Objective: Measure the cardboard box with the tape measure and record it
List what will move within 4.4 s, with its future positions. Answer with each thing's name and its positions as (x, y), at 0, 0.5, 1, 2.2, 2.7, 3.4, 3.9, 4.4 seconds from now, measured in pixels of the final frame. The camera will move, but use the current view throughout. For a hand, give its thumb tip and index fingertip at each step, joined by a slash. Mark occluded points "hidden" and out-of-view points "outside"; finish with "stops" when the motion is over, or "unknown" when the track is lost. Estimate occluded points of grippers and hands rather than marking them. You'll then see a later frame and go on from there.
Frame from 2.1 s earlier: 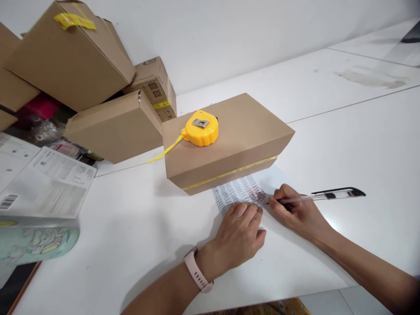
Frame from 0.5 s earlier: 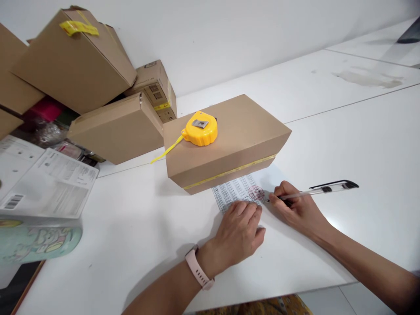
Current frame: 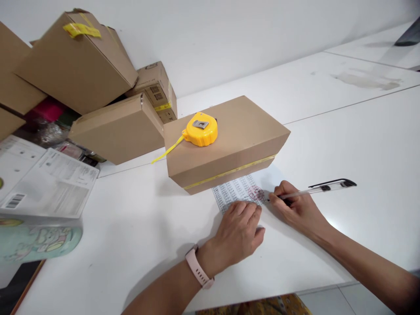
clear pen with black cap: (312, 190) (312, 189) (313, 189) (314, 188) (308, 196) (276, 218) stops
left hand: (263, 225)/(263, 208) (263, 226)/(265, 209) (262, 226)/(265, 209) (263, 226)/(263, 209) (262, 227)/(264, 212) (275, 262)/(272, 237) (287, 282)/(274, 238) (286, 279)/(277, 241)
right hand: (267, 194)/(281, 203) (267, 194)/(282, 202) (269, 193)/(282, 202) (272, 193)/(283, 201) (299, 181)/(286, 169) (271, 187)/(271, 176) (271, 191)/(273, 169) (271, 190)/(271, 169)

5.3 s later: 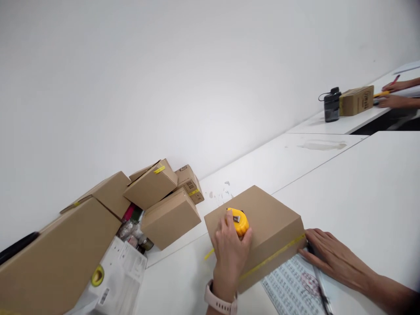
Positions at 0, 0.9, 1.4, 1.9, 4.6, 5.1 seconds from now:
yellow tape measure: (238, 222) (238, 220) (236, 222) (235, 215) hidden (197, 232)
right hand: (301, 250)/(298, 242) (301, 250)/(301, 243) (306, 256)/(299, 235) (303, 246)/(295, 230) (268, 197)/(276, 203) (268, 195)/(278, 201)

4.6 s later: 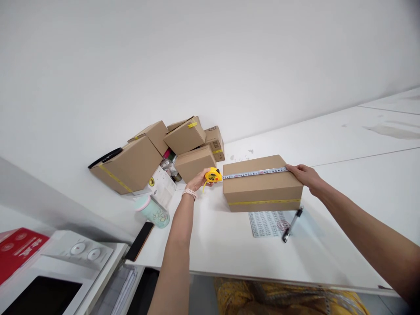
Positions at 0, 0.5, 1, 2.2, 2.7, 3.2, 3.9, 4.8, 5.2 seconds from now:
cardboard box with yellow tape strip: (261, 184) (261, 184) (261, 184) (261, 184) (259, 183) (250, 171) (249, 171) (250, 172) (250, 181)
yellow tape measure: hidden (215, 176) (271, 236) (254, 211) (215, 193) (257, 206) (266, 217) (236, 205) (219, 202)
right hand: (285, 165)/(291, 172) (287, 164)/(294, 171) (266, 151)/(269, 160) (286, 149)/(277, 148) (284, 169)/(280, 162) (259, 147)/(260, 153) (260, 152)/(245, 149) (262, 153)/(250, 147) (270, 174)/(274, 161)

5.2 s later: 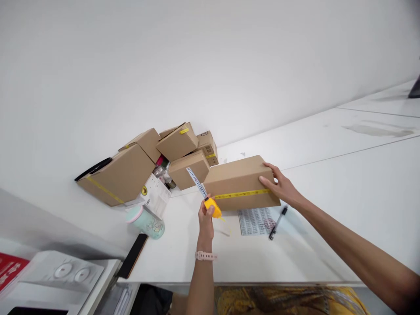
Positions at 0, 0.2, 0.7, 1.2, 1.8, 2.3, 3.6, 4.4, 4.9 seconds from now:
cardboard box with yellow tape strip: (241, 184) (232, 187) (223, 195) (257, 170) stops
yellow tape measure: (213, 207) (204, 215) (190, 216) (268, 283) (223, 207) (216, 190) (251, 162) stops
clear pen with black cap: (278, 223) (278, 223) (278, 223) (278, 223) (278, 223) (278, 223) (278, 223) (316, 243) (308, 211)
light blue testing report paper: (264, 220) (264, 220) (264, 220) (264, 220) (264, 220) (264, 220) (287, 224) (298, 243) (299, 251)
left hand: (211, 204)/(209, 195) (205, 212)/(202, 202) (198, 222)/(189, 205) outside/(276, 262) (232, 218)/(217, 191) (230, 211)/(220, 184) (272, 206)/(262, 186) (303, 294)/(283, 249) (311, 305)/(294, 262)
right hand: (260, 176)/(264, 163) (256, 189)/(257, 176) (249, 201)/(248, 189) (310, 193)/(295, 206) (274, 226)/(265, 212) (272, 229)/(264, 217) (311, 281)/(293, 255) (325, 241)/(308, 235) (298, 206)/(295, 211)

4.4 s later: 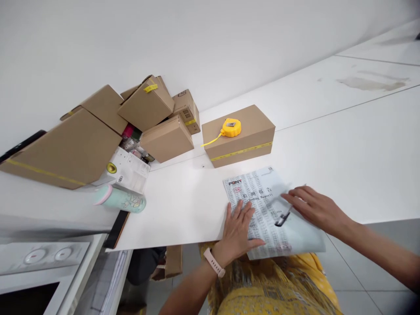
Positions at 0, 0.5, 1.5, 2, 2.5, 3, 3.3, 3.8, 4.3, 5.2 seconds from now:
clear pen with black cap: (287, 213) (285, 180) (274, 159) (273, 162) (270, 162) (266, 162) (267, 161) (263, 162) stops
left hand: (267, 243)/(255, 210) (272, 248)/(263, 219) (255, 177)/(256, 179) (258, 179)/(258, 180) (255, 179)/(258, 179) (252, 177)/(256, 176) (249, 176)/(255, 172) (255, 179)/(255, 171) stops
right hand: (294, 201)/(279, 198) (275, 171)/(271, 176) (261, 172)/(268, 178) (262, 172)/(269, 177) (261, 174)/(269, 178) stops

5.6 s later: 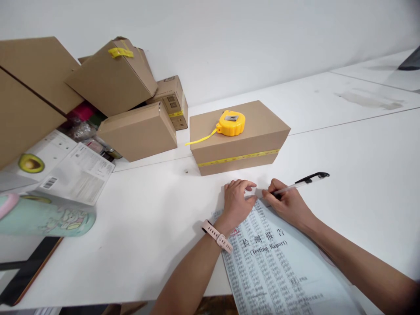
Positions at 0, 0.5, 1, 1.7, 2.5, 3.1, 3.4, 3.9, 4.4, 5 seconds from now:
clear pen with black cap: (295, 185) (295, 184) (295, 185) (296, 184) (298, 184) (316, 184) (295, 203) (297, 216) (308, 199) (308, 199)
left hand: (254, 196)/(256, 188) (253, 196)/(256, 188) (254, 196)/(256, 188) (254, 197)/(256, 188) (253, 196)/(257, 189) (253, 196)/(256, 188) (252, 196)/(255, 189) (254, 193)/(253, 185) (245, 187)/(248, 181) (246, 190)/(253, 187)
right hand: (261, 191)/(274, 198) (263, 191)/(274, 198) (263, 191)/(274, 198) (264, 191)/(275, 198) (265, 190)/(275, 196) (272, 183)/(281, 190) (293, 184)/(279, 181) (279, 189)/(274, 184) (267, 195)/(267, 174) (282, 175)/(277, 171)

